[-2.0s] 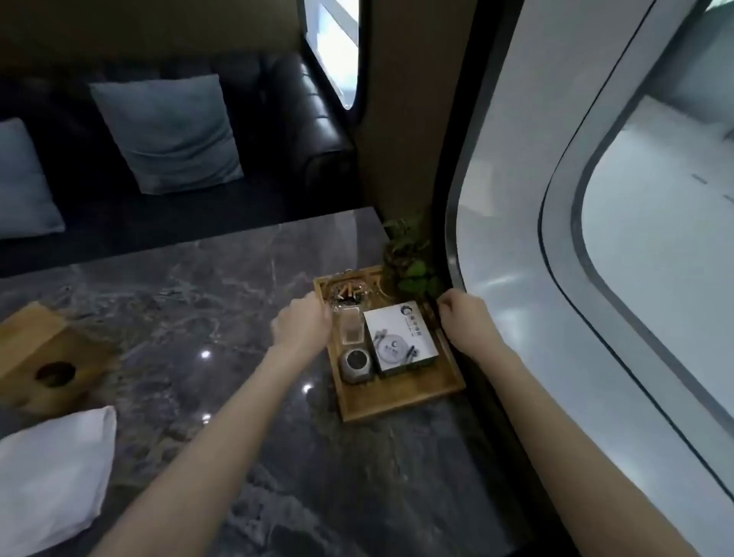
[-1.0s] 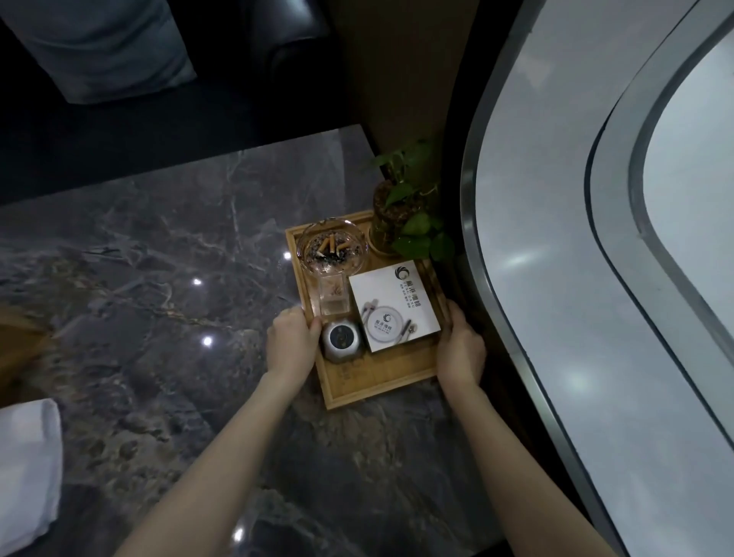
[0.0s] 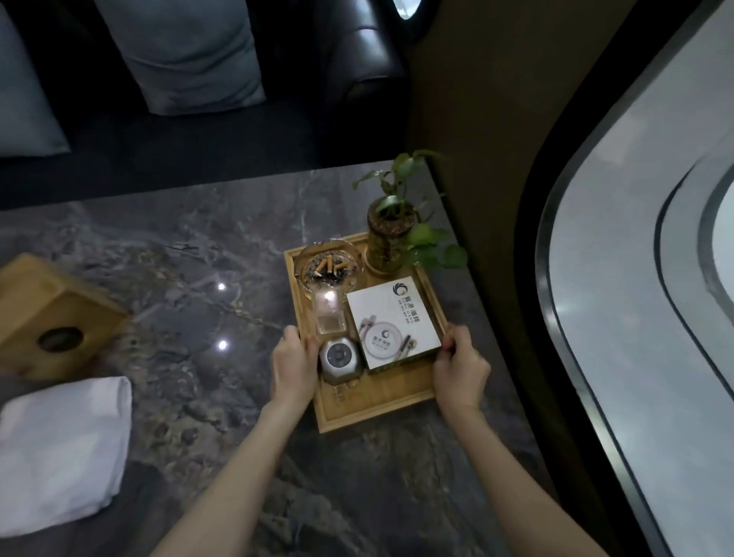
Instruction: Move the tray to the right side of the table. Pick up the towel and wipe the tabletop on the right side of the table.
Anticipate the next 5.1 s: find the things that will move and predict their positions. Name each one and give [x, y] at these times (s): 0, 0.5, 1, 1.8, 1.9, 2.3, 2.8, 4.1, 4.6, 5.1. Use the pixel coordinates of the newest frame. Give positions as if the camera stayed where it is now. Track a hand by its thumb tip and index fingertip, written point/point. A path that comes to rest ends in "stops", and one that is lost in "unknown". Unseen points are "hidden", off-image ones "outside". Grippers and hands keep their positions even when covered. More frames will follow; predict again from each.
wooden tray with plant and table items: [366, 328] [277, 363] [247, 386] stops
white folded towel: [62, 453] [62, 453] [62, 453] [62, 453] [62, 453] [87, 440] [94, 445] [425, 396] [447, 350] [429, 280]
left hand: [310, 332]/[309, 341] [210, 374]/[209, 385] [182, 382]/[173, 394] [97, 414]/[108, 423] [58, 433]/[73, 432] [35, 487]/outside [29, 487]/[28, 472] [425, 387]/[419, 347] [380, 352]/[374, 335] [382, 353]/[362, 320]
right hand: [451, 355]/[447, 347] [361, 373]/[357, 379] [333, 410]/[322, 418] [204, 394]/[203, 386] [130, 398]/[131, 397] [99, 416]/[99, 370] [82, 431]/[97, 411] [451, 342]/[461, 347] [489, 311]/[451, 317] [399, 289]/[411, 263]

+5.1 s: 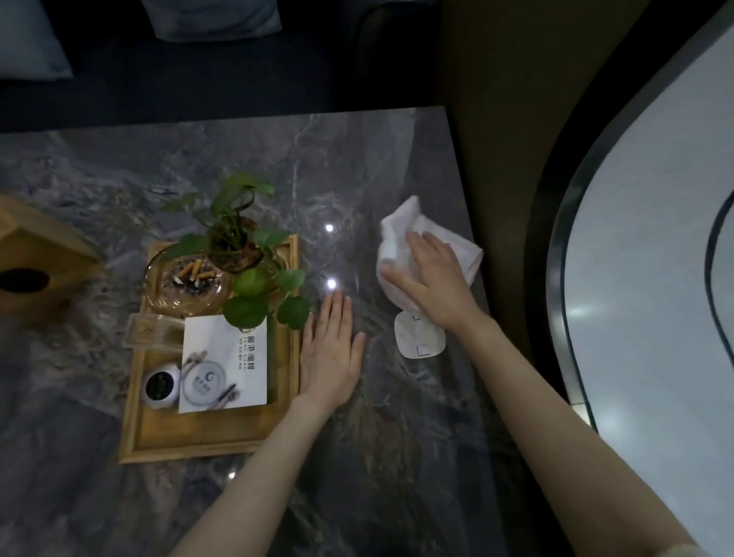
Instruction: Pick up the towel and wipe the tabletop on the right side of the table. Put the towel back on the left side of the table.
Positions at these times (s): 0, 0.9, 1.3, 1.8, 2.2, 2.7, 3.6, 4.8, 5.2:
white folded towel: [425, 255] [413, 229] [401, 264] [399, 251] [400, 219] [383, 279] [313, 397] outside [49, 413]
left hand: [361, 331]/[345, 293] [364, 330]/[343, 296] [367, 327]/[335, 291] [366, 326]/[336, 294] [365, 325]/[336, 293] [366, 331]/[332, 295] [256, 369]/[274, 369] outside outside/[16, 385]
right hand: [385, 263]/[406, 234] [355, 238]/[390, 194] [352, 298]/[359, 250] [354, 277]/[366, 229] [360, 224]/[366, 194] [344, 307]/[339, 273] [357, 328]/[317, 330] [28, 397]/[41, 387] [81, 396]/[103, 370]

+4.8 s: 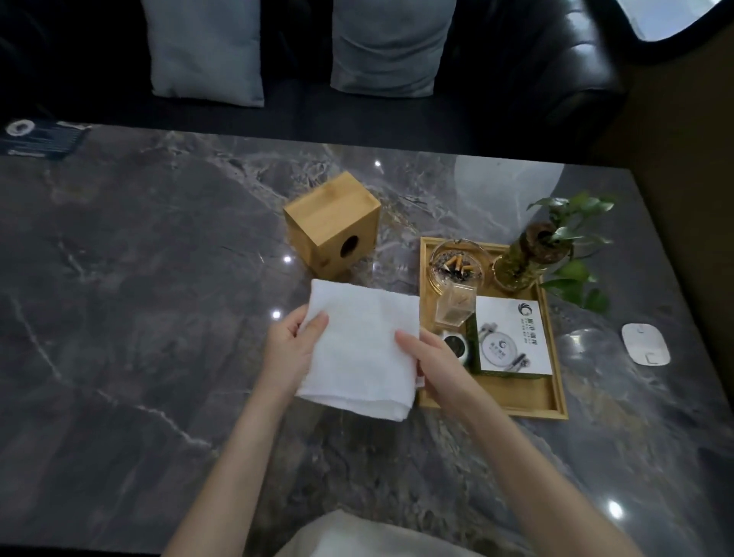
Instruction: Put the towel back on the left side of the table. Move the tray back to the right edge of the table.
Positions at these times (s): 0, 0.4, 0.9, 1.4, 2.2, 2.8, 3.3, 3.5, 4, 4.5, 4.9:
wooden tray with plant and table items: [486, 325] [486, 325] [486, 325] [486, 325] [486, 328] [490, 327] [500, 332] [511, 331] [600, 328] [643, 324] [637, 321]
white folded towel: [360, 348] [357, 355] [358, 362] stops
left hand: [328, 308]/[337, 307] [319, 345]/[319, 329] [321, 365]/[307, 331] [388, 323]/[386, 331] [430, 317]/[417, 323] [429, 315]/[419, 318] [446, 312]/[437, 326] [459, 310]/[447, 324] [546, 307]/[533, 321] [588, 302]/[576, 317] [585, 302]/[576, 316]
right hand: [396, 330]/[386, 327] [392, 343]/[396, 328] [403, 394]/[401, 363] [444, 340]/[440, 336] [549, 359]/[552, 365] [560, 356]/[566, 371] [572, 346]/[563, 358] [583, 347]/[573, 360] [678, 348]/[667, 359] [724, 347]/[709, 353] [715, 344]/[696, 346]

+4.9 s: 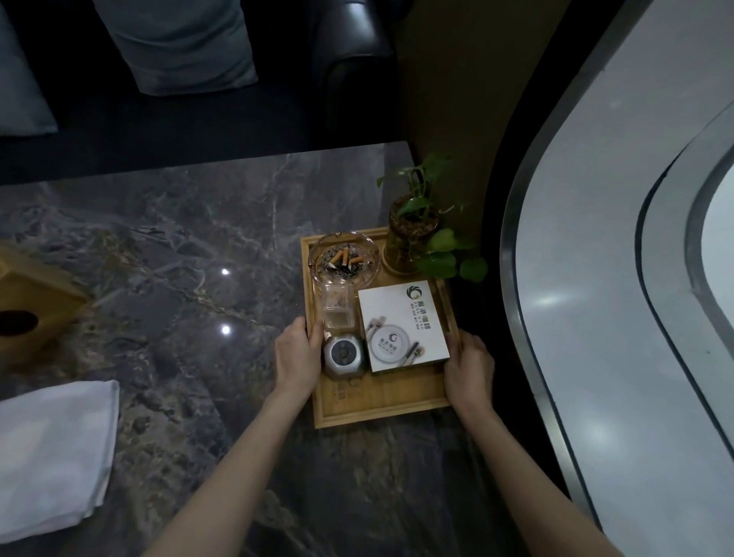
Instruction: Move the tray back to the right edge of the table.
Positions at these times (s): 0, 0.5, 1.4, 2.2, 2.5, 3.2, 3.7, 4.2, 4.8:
wooden tray with plant and table items: [380, 325] [381, 327] [382, 329] [384, 332] [392, 316] [397, 298] [397, 296] [399, 294] [395, 288]
left hand: [317, 318]/[317, 334] [322, 316]/[315, 340] [336, 388]/[313, 346] [356, 482]/[320, 416] [367, 461]/[332, 396] [373, 424]/[344, 374] [374, 422]/[345, 372] [374, 422]/[345, 371] [334, 402]/[337, 371]
right hand: [454, 334]/[449, 335] [457, 338]/[454, 335] [440, 401]/[450, 360] [408, 465]/[436, 410] [417, 444]/[443, 389] [428, 422]/[454, 367] [430, 417]/[453, 365] [426, 412]/[452, 362] [385, 400]/[405, 369]

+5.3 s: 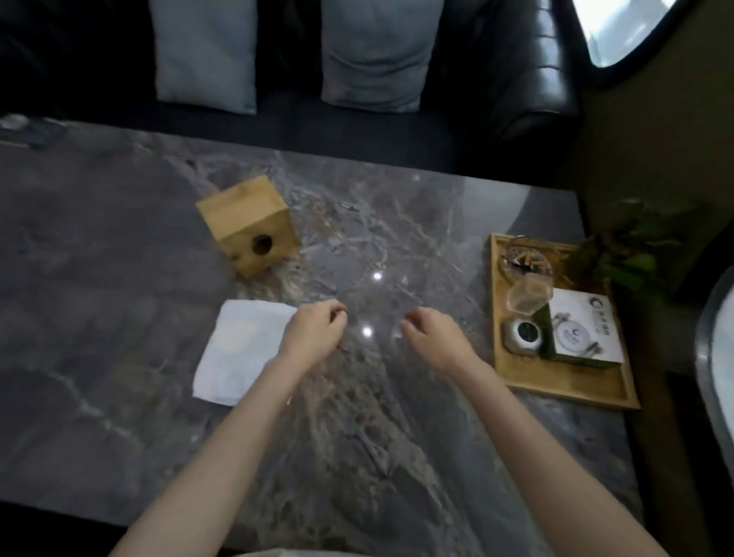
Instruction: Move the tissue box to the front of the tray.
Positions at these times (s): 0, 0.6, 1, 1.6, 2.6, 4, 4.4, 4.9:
wooden tissue box: [249, 226] [267, 230] [273, 234] [304, 240] [509, 369] [569, 441] [568, 440] [565, 458]
left hand: [341, 308]/[346, 307] [238, 246]/[189, 198] [246, 248]/[210, 206] [278, 260]/[243, 213] [504, 439]/[478, 344] [595, 529]/[564, 408] [585, 523]/[557, 432] [588, 464]/[565, 446]
right hand: [404, 321]/[406, 325] [272, 202]/[290, 186] [273, 207]/[284, 208] [312, 216]/[314, 223] [581, 407]/[569, 398] [699, 515]/[661, 484] [705, 532]/[642, 486] [722, 530]/[675, 484]

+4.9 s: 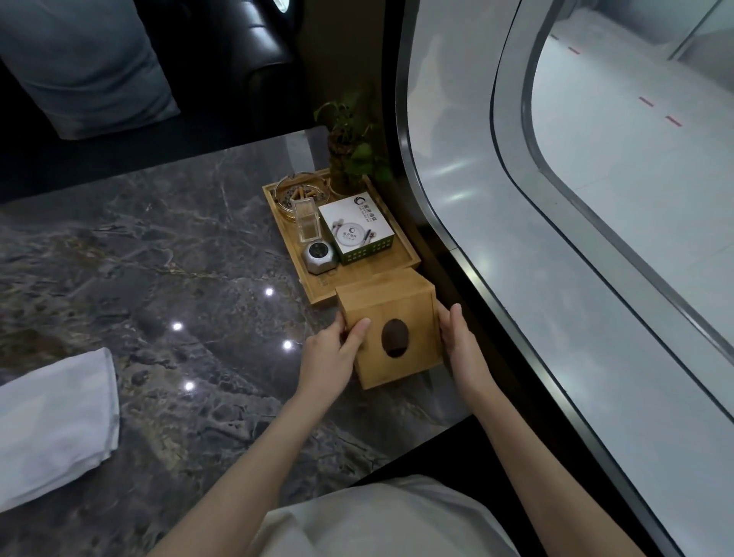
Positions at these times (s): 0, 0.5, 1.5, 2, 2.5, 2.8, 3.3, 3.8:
wooden tissue box: [390, 328] [394, 325] [391, 319] [393, 317] [400, 302] [407, 295] stops
left hand: [365, 316]/[360, 317] [367, 296]/[361, 318] [360, 317]/[347, 296] [375, 354]/[364, 310] [388, 343]/[375, 301] [396, 336]/[384, 294] [400, 331]/[391, 291] [401, 329]/[392, 291]
right hand: [451, 302]/[422, 293] [449, 288]/[416, 289] [409, 320]/[424, 292] [410, 352]/[412, 316] [416, 329]/[421, 297] [419, 318]/[428, 289] [425, 305]/[430, 280] [429, 296]/[429, 278]

